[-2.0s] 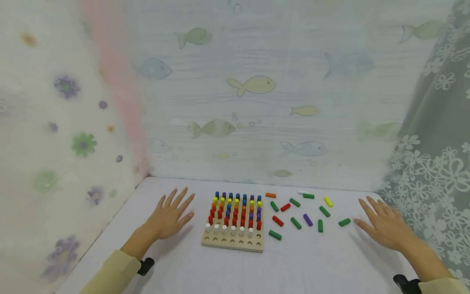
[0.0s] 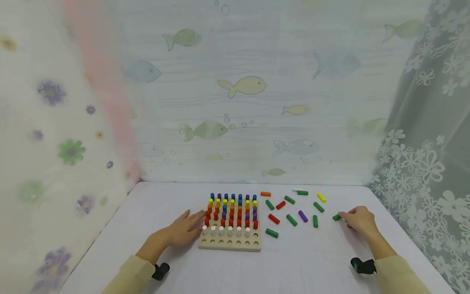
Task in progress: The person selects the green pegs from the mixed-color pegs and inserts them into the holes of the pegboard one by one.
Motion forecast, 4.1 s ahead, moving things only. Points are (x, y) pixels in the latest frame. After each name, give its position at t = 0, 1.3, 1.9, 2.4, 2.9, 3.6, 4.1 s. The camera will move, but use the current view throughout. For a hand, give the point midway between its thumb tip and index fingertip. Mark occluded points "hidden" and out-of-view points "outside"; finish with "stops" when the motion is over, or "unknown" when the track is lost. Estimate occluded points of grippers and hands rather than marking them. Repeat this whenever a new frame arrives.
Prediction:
green wooden peg: (337, 217) hidden (338, 218) (324, 216) (312, 215) (301, 213) (292, 212)

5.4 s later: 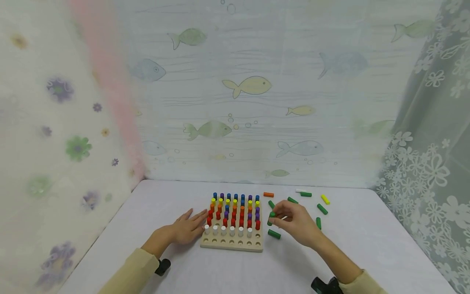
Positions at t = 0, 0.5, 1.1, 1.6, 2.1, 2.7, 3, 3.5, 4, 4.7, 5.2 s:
green wooden peg: (271, 219) (260, 221) (247, 222) (237, 229) (231, 234) (220, 235) (216, 236) (209, 237) (207, 237) stops
right hand: (269, 217) (257, 219) (244, 221) (234, 228) (228, 232) (216, 234) (212, 233) (206, 235) (203, 234) stops

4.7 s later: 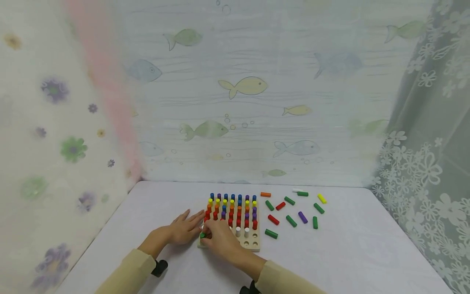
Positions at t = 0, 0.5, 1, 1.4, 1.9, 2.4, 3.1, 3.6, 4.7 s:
right hand: (199, 238) (199, 238) (203, 241) (218, 242) (240, 238) (260, 231) (285, 222) (299, 212) (316, 205)

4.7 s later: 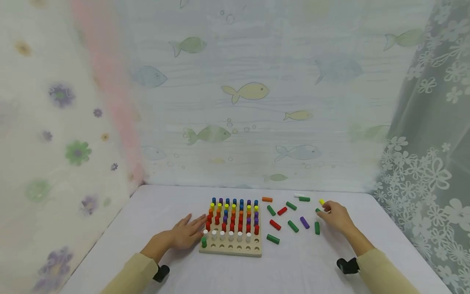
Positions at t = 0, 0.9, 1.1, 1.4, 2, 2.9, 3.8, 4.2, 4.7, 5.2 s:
green wooden peg: (319, 212) (318, 212) (318, 212) (319, 213) (320, 210) (309, 211) (296, 219) (292, 222) (285, 226) (277, 232)
right hand: (318, 210) (317, 211) (317, 211) (318, 210) (320, 208) (309, 210) (294, 218) (289, 220) (281, 225) (272, 229)

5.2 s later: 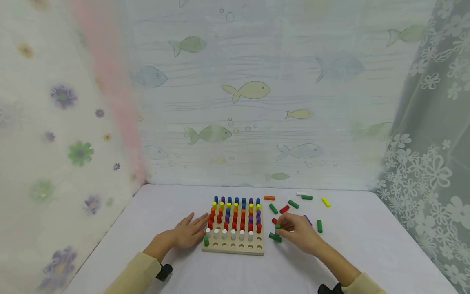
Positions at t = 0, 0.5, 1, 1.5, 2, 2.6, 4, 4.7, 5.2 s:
green wooden peg: (278, 231) (272, 234) (266, 236) (257, 238) (249, 239) (241, 240) (229, 239) (223, 239) (219, 240)
right hand: (273, 228) (268, 231) (262, 234) (253, 236) (245, 238) (237, 239) (224, 238) (219, 237) (215, 238)

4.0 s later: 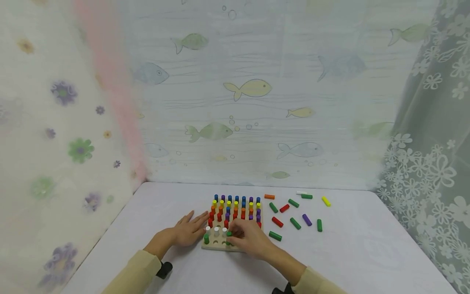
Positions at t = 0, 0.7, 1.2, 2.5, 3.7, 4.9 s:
green wooden peg: (229, 238) (224, 237) (219, 238) (216, 239) (216, 245) (216, 245)
right hand: (225, 236) (219, 236) (215, 236) (212, 239) (219, 245) (269, 245)

